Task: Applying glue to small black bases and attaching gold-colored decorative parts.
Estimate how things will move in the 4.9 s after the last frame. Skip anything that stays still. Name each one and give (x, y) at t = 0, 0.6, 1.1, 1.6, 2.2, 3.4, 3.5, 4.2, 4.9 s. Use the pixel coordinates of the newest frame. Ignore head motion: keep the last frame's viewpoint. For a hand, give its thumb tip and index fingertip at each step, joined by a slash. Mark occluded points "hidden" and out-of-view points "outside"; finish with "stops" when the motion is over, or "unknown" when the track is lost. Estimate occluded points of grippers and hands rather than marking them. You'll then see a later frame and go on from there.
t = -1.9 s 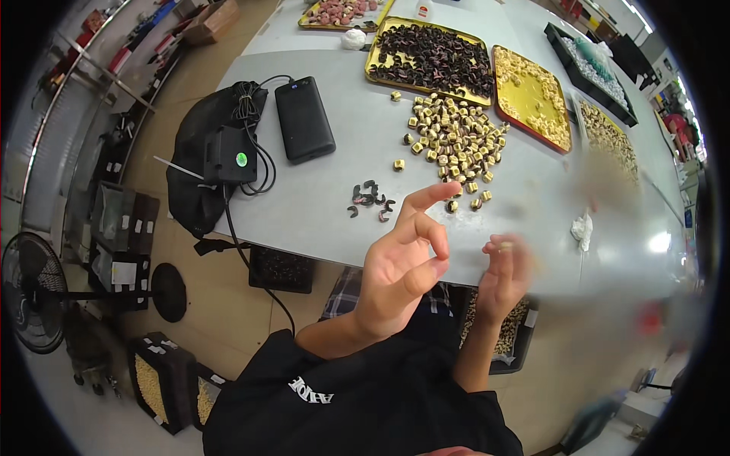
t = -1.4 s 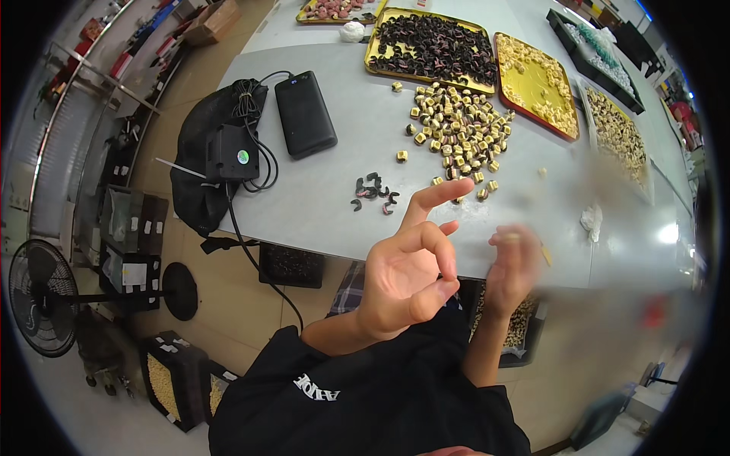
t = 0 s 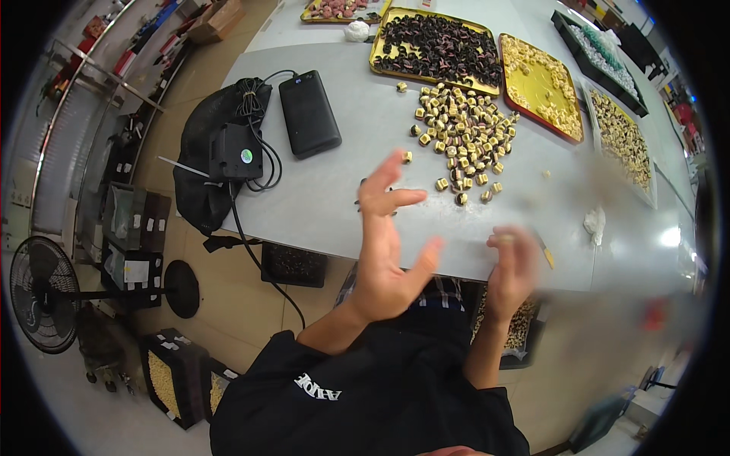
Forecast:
white glue bottle with blue nozzle: (543, 198) (543, 198) hidden hidden hidden (560, 134) (559, 134) (568, 148) (566, 150)
small black curved base: hidden hidden hidden (374, 193) (383, 172) (491, 145) (490, 145) (493, 176) (497, 184)
left hand: (423, 248)/(426, 255) (369, 202)/(362, 188) (370, 206)/(368, 195) (371, 205)/(370, 194) (380, 181)/(377, 171) (485, 137)/(491, 139) (486, 138)/(492, 141) (489, 168)/(496, 178) (497, 175)/(496, 184)
right hand: (510, 241)/(509, 229) (492, 202)/(501, 179) (500, 209)/(501, 195) (497, 213)/(498, 199) (545, 208)/(570, 197) (563, 136)/(550, 121) (564, 136)/(550, 120) (586, 152)/(557, 139) (576, 161)/(556, 143)

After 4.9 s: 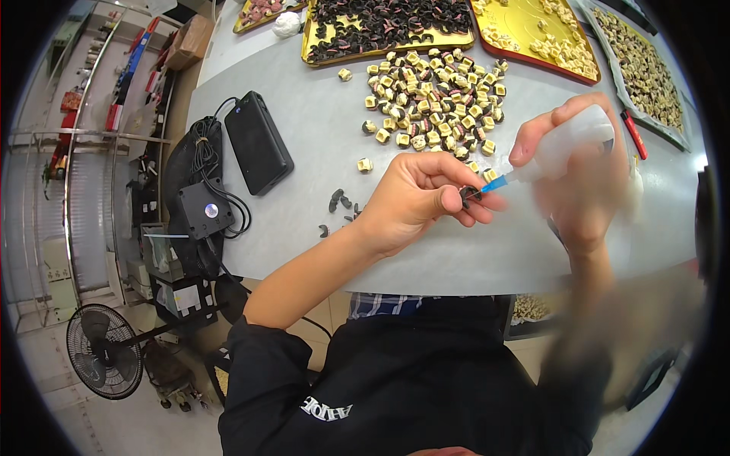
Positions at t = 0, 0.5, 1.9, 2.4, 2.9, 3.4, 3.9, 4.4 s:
white glue bottle with blue nozzle: (563, 145) (567, 149) (569, 149) (570, 146) (621, 66) (591, 138) (605, 157) (587, 163)
small black curved base: (469, 194) (468, 196) (472, 197) (471, 193) (439, 164) (435, 137) (435, 133) (440, 137)
left hand: (457, 192)/(475, 185) (457, 194)/(477, 188) (465, 195)/(478, 189) (463, 192)/(479, 186) (410, 167)/(445, 153) (406, 137)/(439, 124) (409, 133)/(445, 125) (413, 134)/(453, 127)
right hand: (588, 151)/(554, 111) (586, 153)/(556, 114) (600, 152)/(565, 116) (600, 148)/(565, 118) (583, 71)/(594, 51) (576, 134)/(593, 116) (595, 142)/(612, 127) (554, 147)/(570, 142)

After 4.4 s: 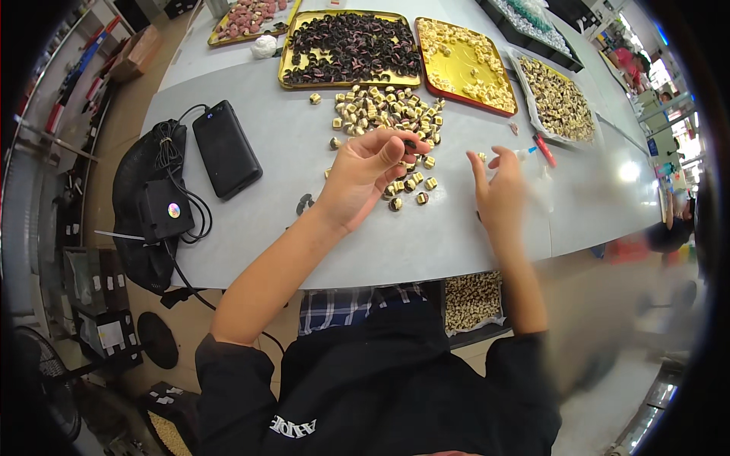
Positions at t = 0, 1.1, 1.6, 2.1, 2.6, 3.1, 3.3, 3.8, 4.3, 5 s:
small black curved base: (409, 145) (429, 167) (423, 161) hidden hidden hidden hidden hidden hidden hidden
gold decorative part: (481, 157) (433, 172) (429, 165) hidden hidden hidden hidden hidden hidden hidden
handful of gold decorative parts: hidden hidden hidden hidden hidden (440, 46) (456, 34) (475, 72) (484, 114) (491, 180)
left hand: (395, 139)/(415, 140) (418, 162)/(439, 164) (437, 174)/(441, 160) (414, 150)/(409, 129) (403, 143)/(385, 110) (405, 142)/(388, 109) (403, 142)/(385, 109) (399, 140)/(381, 115) (390, 136)/(388, 124) (305, 229)/(305, 210)
right hand: (480, 162)/(492, 158) (438, 184)/(441, 174) (443, 181)/(442, 169) (469, 157)/(470, 140) (433, 42)/(442, 31) (432, 41)/(442, 45) (449, 35)/(458, 45) (468, 71)/(476, 84) (471, 167)/(477, 167) (549, 181)/(539, 173)

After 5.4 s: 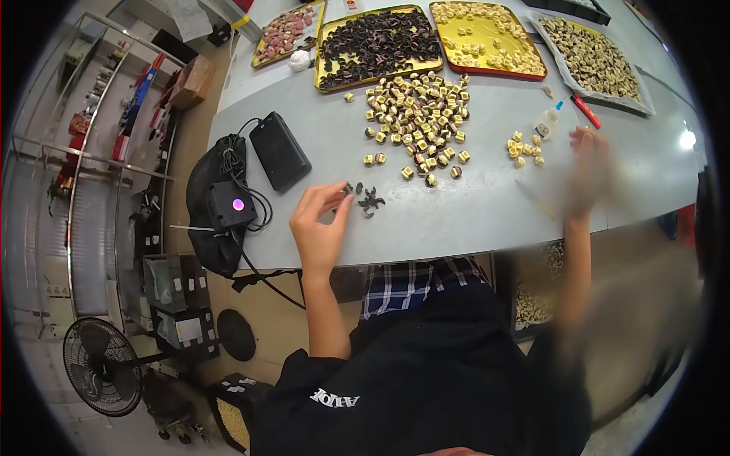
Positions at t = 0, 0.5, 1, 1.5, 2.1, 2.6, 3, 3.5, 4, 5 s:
white glue bottle with blue nozzle: (547, 123) (548, 121) (506, 96) (458, 114) (448, 123) (445, 128) (443, 132) (439, 138) (438, 138) (443, 135)
small black curved base: (348, 188) (377, 164) (404, 179) (413, 206) (413, 203) (402, 200) (412, 208) stops
left hand: (348, 199)/(345, 187) (371, 168)/(372, 160) (399, 184)/(397, 178) (415, 210)/(408, 201) (416, 210)/(406, 190) (409, 212)/(400, 190) (417, 219)/(410, 197) (421, 225)/(415, 201) stops
right hand: (585, 136)/(579, 128) (548, 126)/(549, 112) (520, 94)/(506, 84) (478, 88)/(452, 98) (460, 101)/(444, 116) (458, 107)/(440, 121) (455, 118)/(442, 125) (451, 128)/(441, 133) (451, 130)/(442, 134) (456, 131)/(451, 127)

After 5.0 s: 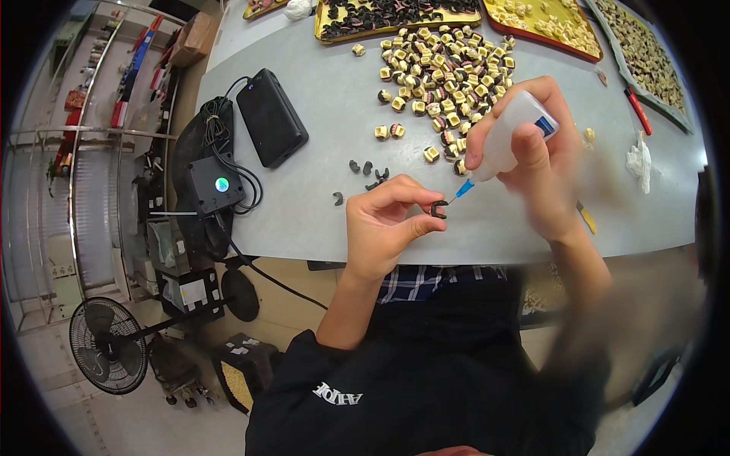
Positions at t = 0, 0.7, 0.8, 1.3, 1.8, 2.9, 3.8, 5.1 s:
white glue bottle with blue nozzle: (511, 136) (609, 76) (602, 89) (605, 104) (605, 104) (605, 104) (605, 104) (595, 110)
small black curved base: (438, 209) (432, 199) (432, 198) (426, 198) (440, 209) (494, 200) hidden hidden
gold decorative part: hidden (588, 160) (588, 160) (585, 158) (493, 211) (499, 196) (482, 121) hidden
small black curved base: (338, 198) (338, 198) (338, 198) (338, 198) (338, 198) (338, 198) (339, 194) (412, 197)
left hand: (445, 228)/(437, 198) (440, 213)/(434, 189) (442, 214)/(436, 190) (435, 213)/(430, 192) (448, 224)/(439, 201) (469, 229)/(477, 194) (340, 205)/(335, 189) (398, 201)/(400, 185)
right hand: (517, 122)/(505, 110) (599, 78)/(608, 60) (594, 93)/(603, 74) (584, 169)/(596, 156) (508, 216)/(509, 194) (502, 208)/(486, 177) (488, 136)/(486, 101) (602, 106)/(582, 79)

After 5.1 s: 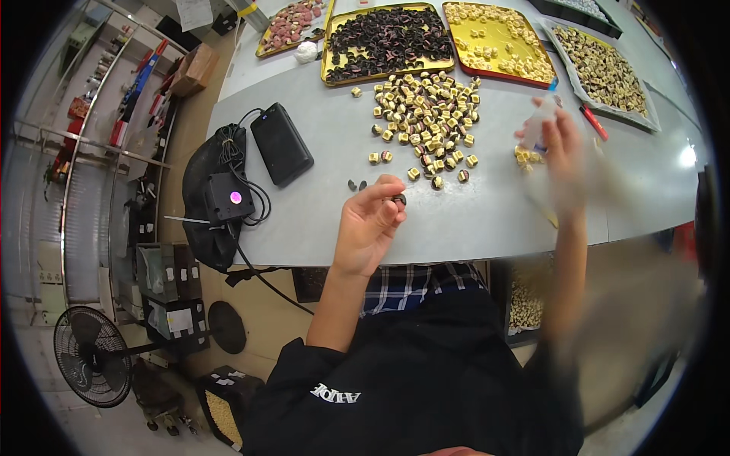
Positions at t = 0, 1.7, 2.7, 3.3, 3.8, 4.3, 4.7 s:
white glue bottle with blue nozzle: (540, 123) (485, 192) (488, 192) (503, 183) (569, 142) stops
small black curved base: (399, 199) (420, 229) (420, 228) (420, 225) (409, 223) (411, 223) (411, 229)
gold decorative part: hidden (527, 167) (527, 167) (527, 167) (527, 167) (527, 167) (487, 209)
left hand: (389, 204)/(390, 193) (414, 254)/(399, 235) (417, 254)/(399, 234) (416, 247)/(398, 231) (407, 239)/(390, 227) (412, 239)/(393, 227) (413, 246)/(395, 230)
right hand: (546, 119)/(532, 103) (499, 189)/(481, 182) (499, 189)/(488, 183) (521, 184)/(506, 171) (566, 146)/(575, 133) (527, 171)/(540, 163) (489, 215)/(491, 201)

